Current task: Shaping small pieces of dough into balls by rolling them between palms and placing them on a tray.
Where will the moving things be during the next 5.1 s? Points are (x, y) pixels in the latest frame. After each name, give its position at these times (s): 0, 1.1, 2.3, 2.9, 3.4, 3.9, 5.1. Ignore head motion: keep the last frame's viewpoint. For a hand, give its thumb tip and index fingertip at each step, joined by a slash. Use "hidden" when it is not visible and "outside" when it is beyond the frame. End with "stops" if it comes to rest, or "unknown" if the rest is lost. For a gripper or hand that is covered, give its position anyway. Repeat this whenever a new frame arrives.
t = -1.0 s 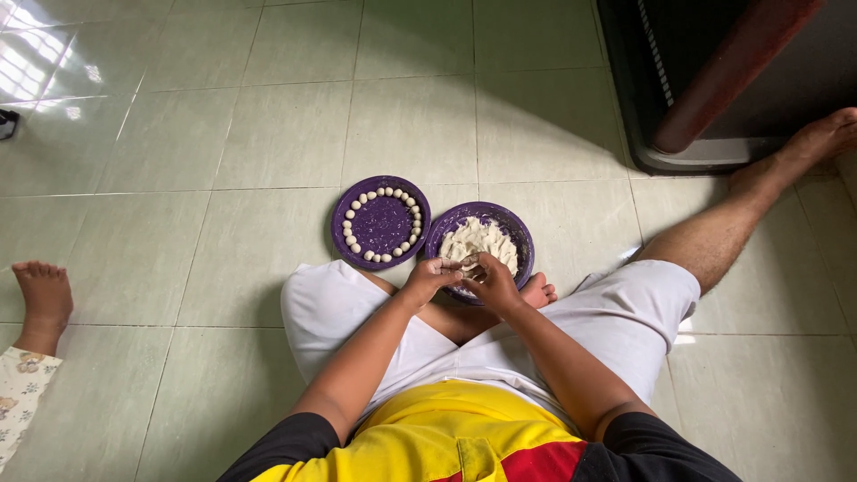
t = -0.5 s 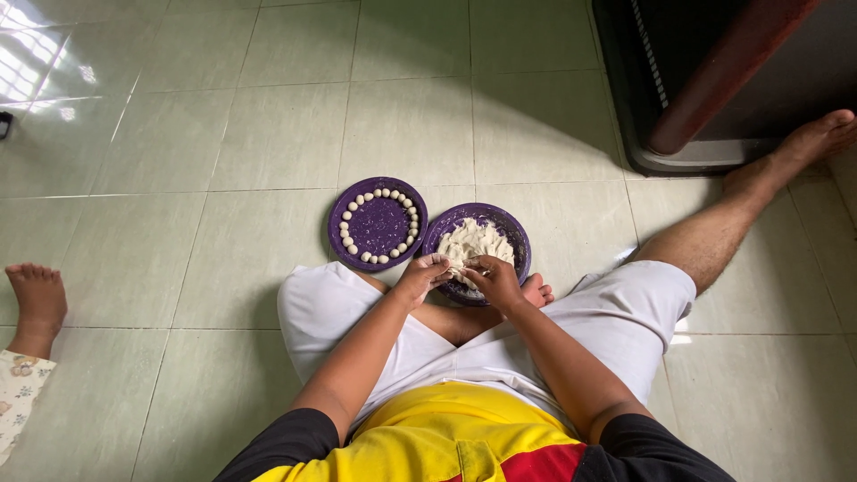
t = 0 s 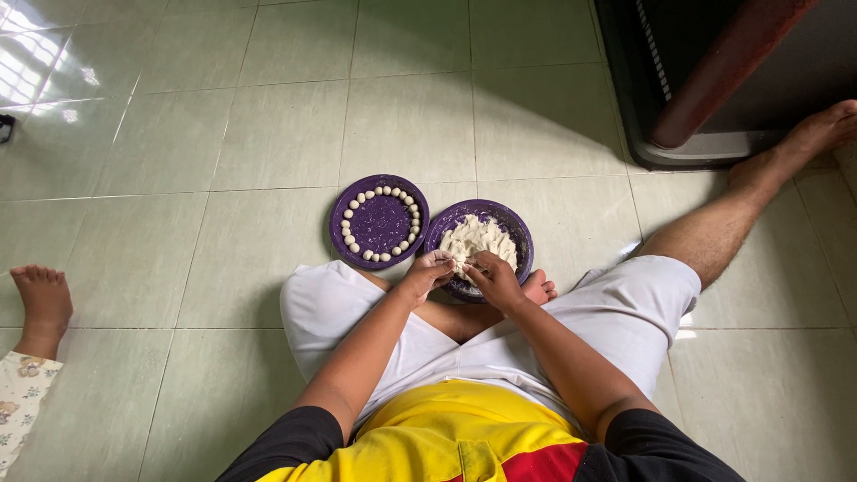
small piece of white dough: (458, 266) (459, 268) (458, 268) (458, 268) (456, 264) (455, 263) (442, 259)
right hand: (462, 266)/(467, 265) (461, 277)/(463, 258) (465, 278)/(467, 268) (466, 275)/(467, 268) (466, 276)/(470, 264) (468, 275)/(470, 268) (491, 272)/(496, 270)

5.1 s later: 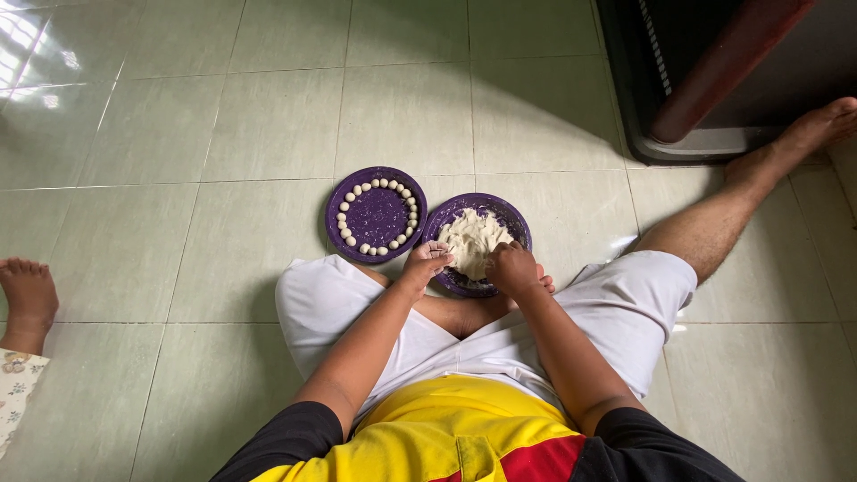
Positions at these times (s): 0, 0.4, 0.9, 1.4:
right hand: (489, 265)/(494, 262) (493, 261)/(496, 250) (491, 267)/(497, 262) (470, 268)/(473, 253)

